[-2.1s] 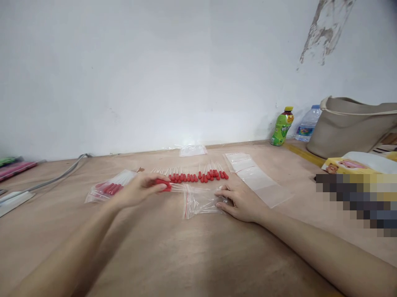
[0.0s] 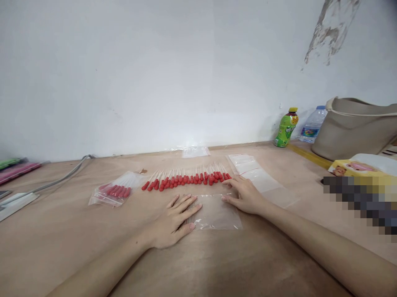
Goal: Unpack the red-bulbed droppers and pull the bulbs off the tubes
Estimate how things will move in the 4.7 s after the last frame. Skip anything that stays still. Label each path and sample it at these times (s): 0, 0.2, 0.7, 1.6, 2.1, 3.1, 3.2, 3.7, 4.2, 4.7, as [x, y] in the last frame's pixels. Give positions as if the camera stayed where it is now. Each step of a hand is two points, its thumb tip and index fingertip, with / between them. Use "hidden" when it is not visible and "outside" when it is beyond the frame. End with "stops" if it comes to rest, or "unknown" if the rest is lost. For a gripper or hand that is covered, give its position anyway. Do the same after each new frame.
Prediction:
clear zip bag: [214, 212] [217, 213] [266, 188] [271, 185] stops
clear zip bag: [117, 190] [117, 190] [117, 190] [120, 187] [116, 174] [206, 213] [207, 213] [206, 217] [210, 214] [211, 214]
left hand: [194, 226]/[203, 205] [193, 220]/[200, 198] [192, 215]/[196, 194] [126, 188]/[111, 185] [117, 174]/[110, 176] [192, 212]/[191, 200] [194, 210]/[192, 202] [197, 215]/[194, 200] [197, 213]/[191, 194] [198, 217]/[193, 194]
right hand: [223, 197]/[223, 187] [221, 201]/[227, 199] [270, 175]/[276, 177] [232, 186]/[231, 182] [234, 189]/[232, 188] [204, 219]/[199, 203] [204, 219]/[199, 203] [205, 220]/[201, 205] [197, 216]/[197, 211] [200, 216]/[201, 213]

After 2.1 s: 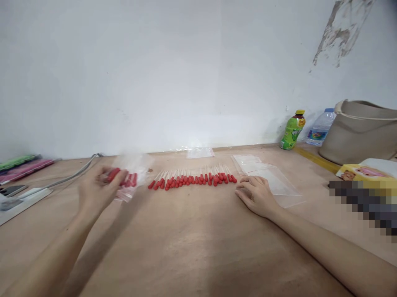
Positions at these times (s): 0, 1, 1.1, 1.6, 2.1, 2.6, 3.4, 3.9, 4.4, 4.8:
clear zip bag: [127, 172] [213, 212] [214, 213] [214, 216] [217, 214] [217, 213] [218, 219] [218, 217] stops
left hand: [127, 172]/[120, 174] [197, 211]/[196, 200] [199, 210]/[197, 201] [202, 214]/[199, 200] [203, 212]/[197, 194] [203, 217]/[198, 194] [209, 218]/[202, 194] [207, 211]/[200, 191] [206, 209]/[198, 201] [203, 211]/[209, 203]
right hand: [239, 191]/[237, 189] [209, 219]/[204, 203] [209, 219]/[204, 203] [211, 220]/[206, 205] [203, 216]/[203, 210] [205, 216]/[207, 213] [206, 209]/[201, 214] [208, 207]/[210, 211] [208, 206]/[199, 210] [212, 202]/[206, 205]

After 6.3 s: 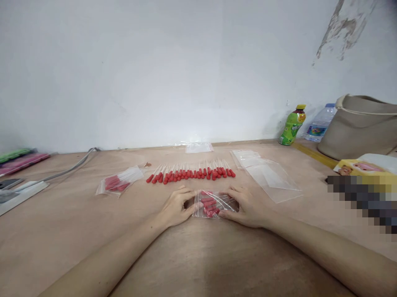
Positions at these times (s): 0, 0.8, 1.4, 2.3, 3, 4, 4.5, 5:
bunch of red-bulbed droppers: hidden hidden hidden [211, 194] [211, 194] [210, 199] [186, 188] [192, 157]
left hand: [202, 205]/[205, 192] [207, 212]/[211, 203] [205, 202]/[212, 196] unknown
right hand: [222, 214]/[220, 196] [223, 204]/[221, 196] [224, 202]/[220, 195] [226, 202]/[221, 194] [226, 206]/[222, 194] [227, 213]/[220, 197] stops

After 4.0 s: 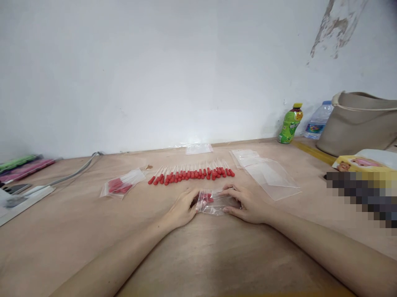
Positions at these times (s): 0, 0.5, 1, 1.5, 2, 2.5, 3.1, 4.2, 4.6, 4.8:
bunch of red-bulbed droppers: [209, 198] [186, 188] [191, 158] [201, 169] hidden hidden hidden hidden hidden hidden
red-bulbed dropper: [212, 201] [212, 201] [212, 201] [212, 201] [211, 202] [183, 186] [159, 176] [158, 178] hidden hidden
left hand: [205, 201]/[208, 197] [181, 185]/[181, 182] [190, 162]/[190, 159] [206, 170]/[203, 165] [202, 207]/[206, 201] [175, 183]/[175, 184] [163, 177]/[164, 173] [158, 174]/[161, 173] stops
right hand: [226, 211]/[219, 196] [226, 210]/[219, 197] [226, 209]/[219, 197] [226, 209]/[220, 197] [226, 209]/[219, 198] [226, 210]/[219, 198] [226, 209]/[220, 199] [229, 198]/[226, 191] [232, 194]/[235, 195] [233, 194]/[235, 195]

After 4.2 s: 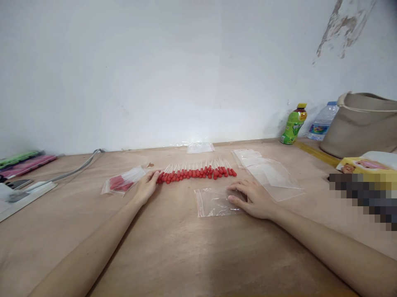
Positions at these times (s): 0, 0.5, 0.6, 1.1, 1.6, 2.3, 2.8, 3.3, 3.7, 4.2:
clear zip bag: [217, 202] [222, 203] [223, 204] [234, 205] [269, 174] [275, 177] stops
clear zip bag: [123, 181] [123, 181] [123, 181] [123, 181] [123, 181] [129, 178] [127, 178] [113, 168] [220, 210] [225, 216]
left hand: [159, 172]/[162, 172] [157, 174]/[161, 173] [158, 173]/[160, 173] [164, 178]/[165, 175] [165, 178]/[165, 174] [131, 180]/[125, 178] [122, 180]/[118, 181] [116, 153]/[108, 150] [216, 172]/[209, 168] [211, 202]/[209, 193]
right hand: [231, 198]/[228, 191] [234, 194]/[236, 195] [235, 194]/[237, 195] [236, 193]/[241, 195] [279, 169]/[282, 161] [251, 176]/[248, 171] [244, 189]/[240, 186] [241, 191]/[238, 190] [223, 224]/[224, 173] [221, 221]/[214, 192]

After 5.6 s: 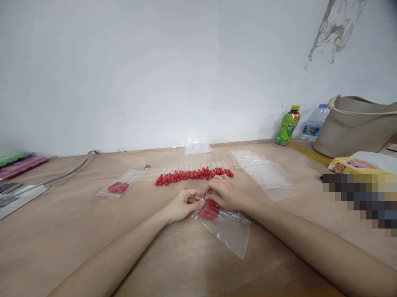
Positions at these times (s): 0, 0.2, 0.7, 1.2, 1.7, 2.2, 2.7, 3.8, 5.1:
clear zip bag: [225, 224] [225, 224] [224, 226] [223, 224] [223, 224] [223, 223] [219, 226] [216, 206] [214, 203]
bunch of red-bulbed droppers: [215, 207] [215, 207] [215, 209] [215, 207] [214, 208] [214, 208] [210, 211] [209, 199] [180, 157]
left hand: [207, 203]/[209, 199] [208, 204]/[209, 199] [209, 200]/[212, 199] [205, 199]/[204, 189] [206, 197]/[205, 191] [205, 198]/[202, 204] [199, 196]/[197, 202] [202, 197]/[209, 199] [180, 161]/[177, 158]
right hand: [207, 196]/[208, 196] [208, 194]/[210, 197] [208, 194]/[206, 196] [211, 194]/[203, 196] [206, 197]/[206, 200] [207, 196]/[207, 199] [204, 200]/[205, 203] [226, 207]/[224, 198] [226, 207]/[223, 198]

